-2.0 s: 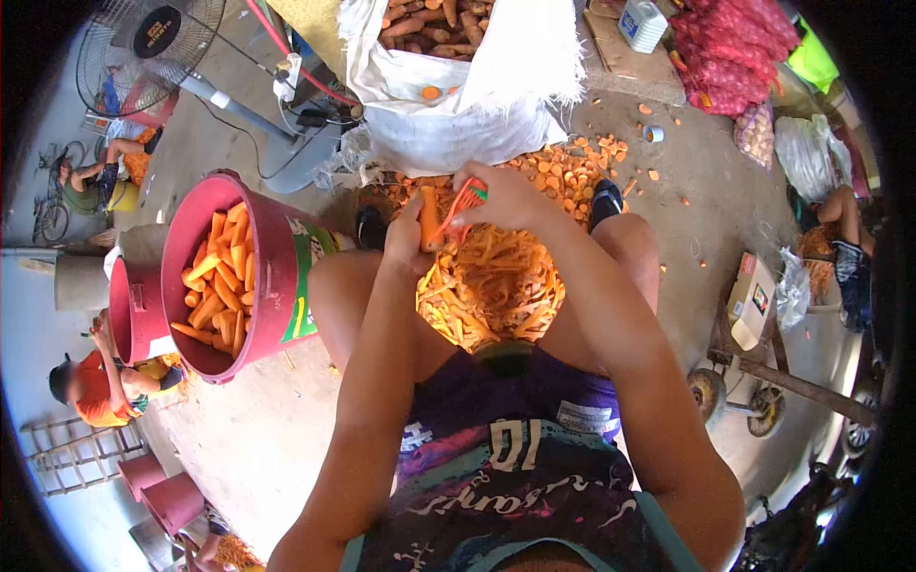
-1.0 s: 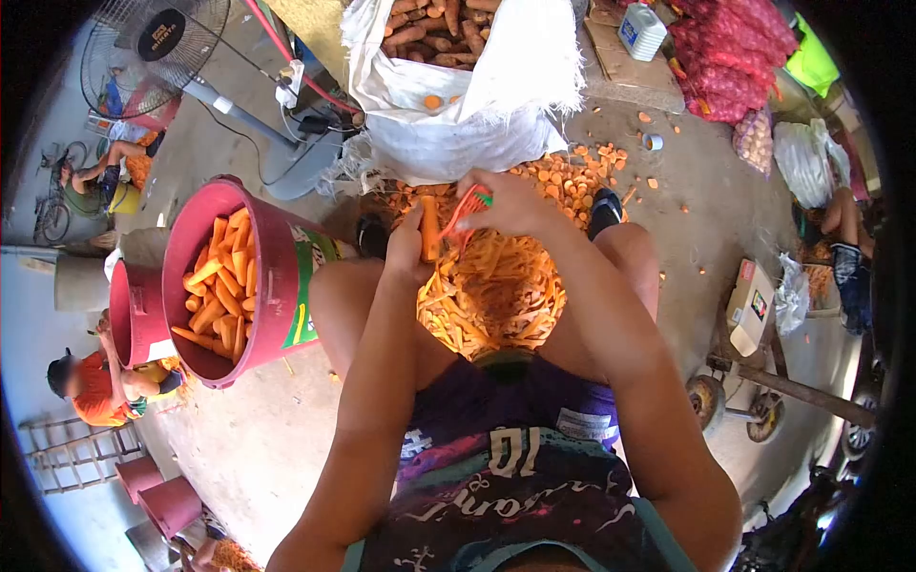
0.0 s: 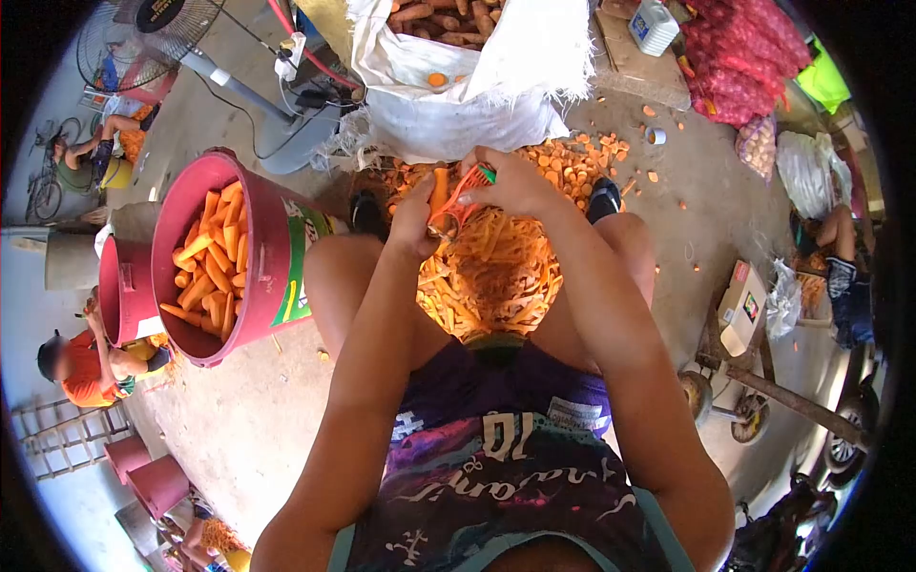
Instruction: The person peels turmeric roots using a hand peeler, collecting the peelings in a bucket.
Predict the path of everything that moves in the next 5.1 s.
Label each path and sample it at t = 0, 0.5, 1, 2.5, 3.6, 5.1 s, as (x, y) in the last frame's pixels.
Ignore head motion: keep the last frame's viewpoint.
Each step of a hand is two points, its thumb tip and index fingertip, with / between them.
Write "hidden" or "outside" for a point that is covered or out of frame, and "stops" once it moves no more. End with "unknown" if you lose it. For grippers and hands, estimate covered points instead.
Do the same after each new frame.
orange hand peeler: (461, 197) (455, 200) (455, 201) (484, 157) (492, 163) (522, 157)
green-handled knife: (488, 174) (478, 181) (480, 182) (513, 147) (520, 154) (539, 135)
carrot: (438, 197) (438, 200) (430, 204) (437, 228) (442, 231) hidden
left hand: (429, 175)/(448, 174) (430, 176)/(449, 178) (421, 181)/(442, 184) (433, 190)/(454, 200) (435, 194)/(457, 206) (255, 98)/(275, 75)
right hand: (463, 203)/(468, 174) (456, 209)/(459, 172) (458, 209)/(461, 178) (482, 163)/(497, 135) (495, 173)/(503, 146) (542, 144)/(539, 134)

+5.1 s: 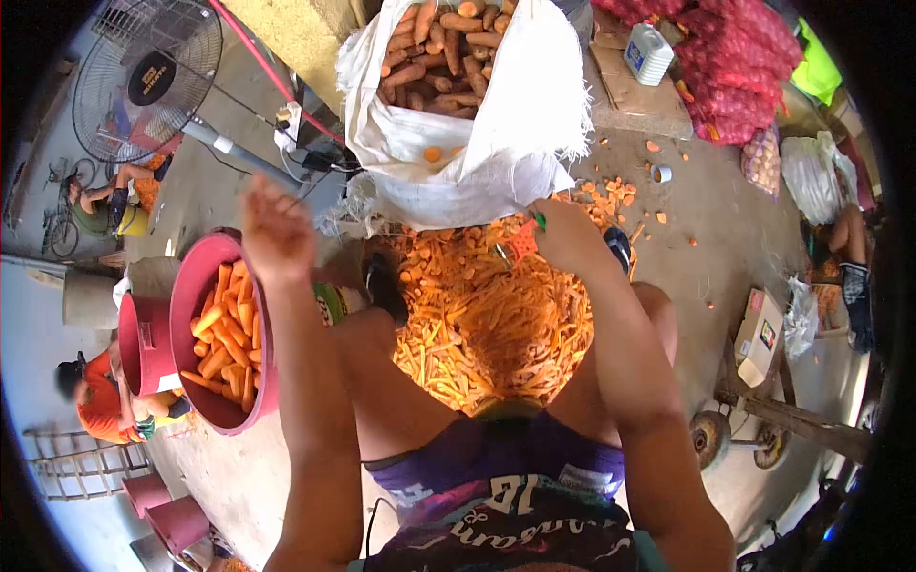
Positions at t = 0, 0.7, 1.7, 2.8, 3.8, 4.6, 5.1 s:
orange hand peeler: (521, 243) (527, 210) (457, 294) (473, 266) (472, 293) (492, 263) (468, 300)
green-handled knife: (537, 217) (530, 191) (460, 274) (501, 249) (494, 272) (518, 254) (494, 278)
carrot: hidden hidden (432, 289) (448, 298) stops
left hand: (246, 205)/(263, 179) (451, 114)/(443, 100) (445, 286)/(437, 283) (436, 270)/(453, 255) (444, 277)/(466, 274) stops
right hand: (540, 228)/(537, 215) (545, 198)/(542, 194) (463, 285)/(464, 270) (474, 284)/(483, 248) (471, 310)/(474, 271) (486, 284)/(494, 250) (470, 312)/(474, 272)

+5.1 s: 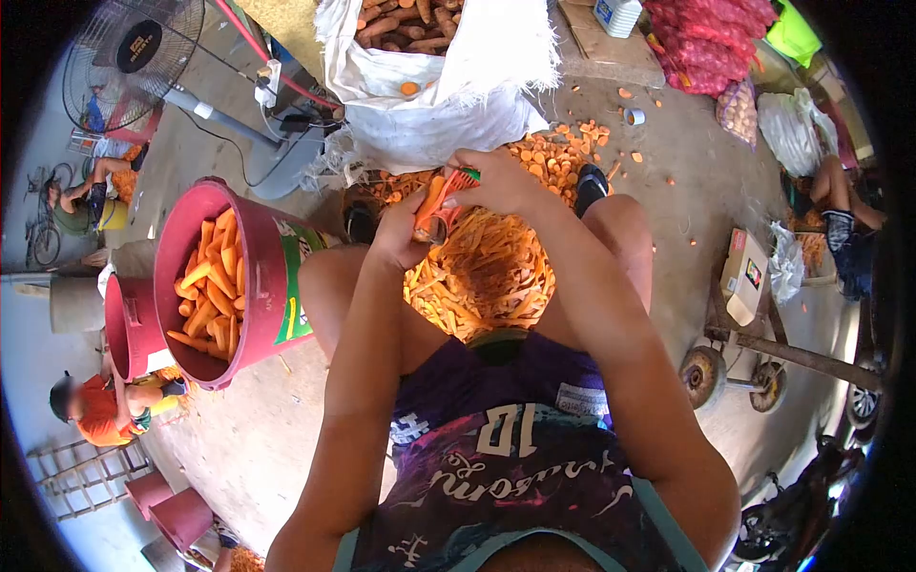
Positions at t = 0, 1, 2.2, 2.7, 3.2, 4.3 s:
orange hand peeler: (448, 197) (482, 153) (465, 175) (448, 209) (479, 157) (436, 175)
green-handled knife: (471, 174) (508, 144) (492, 159) (468, 185) (505, 149) (444, 188)
carrot: (429, 207) (424, 221) (433, 215) (428, 210) (424, 219) (412, 173)
left hand: (423, 186)/(442, 180) (423, 198)/(443, 202) (427, 187)/(449, 190) (426, 189)/(445, 187) (423, 193)/(439, 198) (387, 154)/(409, 155)
right hand: (451, 207)/(452, 173) (480, 166)/(494, 138) (468, 184)/(472, 156) (453, 214)/(451, 178) (482, 166)/(489, 137) (450, 190)/(443, 167)

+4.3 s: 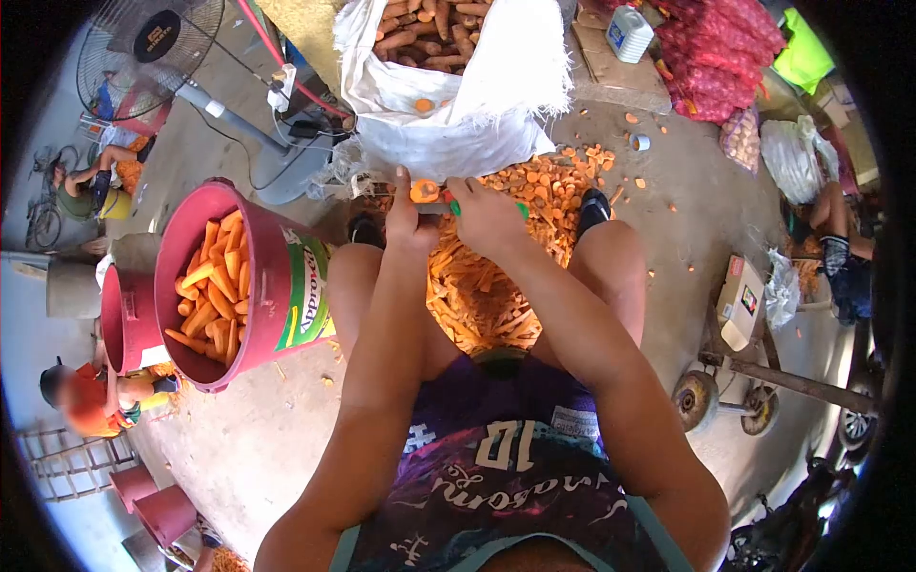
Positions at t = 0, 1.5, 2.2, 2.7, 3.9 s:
orange hand peeler: (448, 196) (492, 165) (493, 165) (462, 201) (498, 171)
green-handled knife: (455, 209) (511, 148) (510, 146) (485, 188) (523, 165)
carrot: hidden hidden (369, 38) (427, 178) (448, 235)
left hand: (400, 171)/(421, 173) (429, 45)/(428, 39) (350, 40)/(341, 25) (433, 182)/(432, 201) (445, 208)/(462, 199)
right hand: (461, 212)/(456, 189) (513, 155)/(505, 141) (512, 154)/(507, 140) (482, 192)/(481, 178) (491, 184)/(506, 160)

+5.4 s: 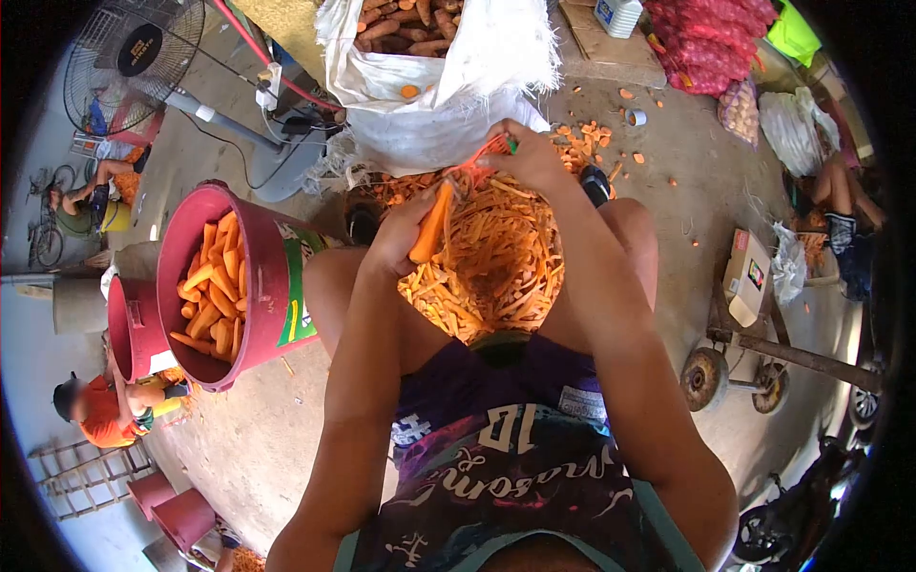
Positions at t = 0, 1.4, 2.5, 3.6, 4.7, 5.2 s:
orange hand peeler: (484, 154) (476, 163) (463, 193) (484, 164) (463, 197) (464, 202)
green-handled knife: (511, 144) (506, 153) (490, 175) (512, 152) (479, 176) (471, 166)
carrot: (432, 223) (436, 224) (423, 214) (441, 226) (426, 199) (405, 183)
left hand: (431, 190)/(450, 189) (434, 186)/(457, 190) (414, 185)/(436, 191) (435, 191)/(456, 200) (413, 173)/(440, 186) (402, 171)/(413, 173)
right hand: (482, 165)/(495, 142) (474, 179)/(478, 151) (462, 206)/(469, 171) (483, 176)/(489, 151) (474, 184)/(474, 167) (483, 185)/(484, 175)

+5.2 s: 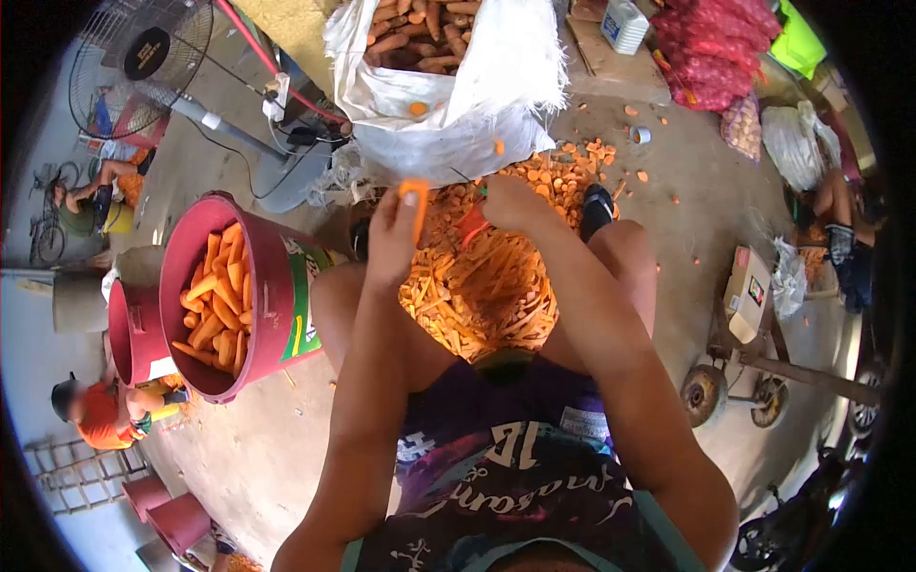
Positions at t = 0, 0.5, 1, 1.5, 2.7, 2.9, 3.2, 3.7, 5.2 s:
orange hand peeler: (472, 225) (482, 179) (450, 150) (362, 161) (383, 152) stops
green-handled knife: (479, 189) (522, 159) (497, 127) (453, 196) (454, 161) (457, 162) (457, 161) (453, 160) (445, 166)
left hand: (413, 196)/(423, 197) (260, 197)/(275, 179) (473, 176)/(464, 150) (341, 143)/(377, 144) (375, 132)/(397, 138) (380, 131)/(402, 137) (383, 132)/(403, 138) (385, 132)/(402, 141) (381, 136)/(397, 145)
right hand: (491, 209)/(492, 198) (505, 165)/(499, 158) (481, 145)/(492, 129) (454, 215)/(457, 208) (436, 155)/(441, 155) (437, 156)/(443, 155) (439, 153)/(444, 152) (437, 154)/(442, 150) (425, 162)/(430, 160)

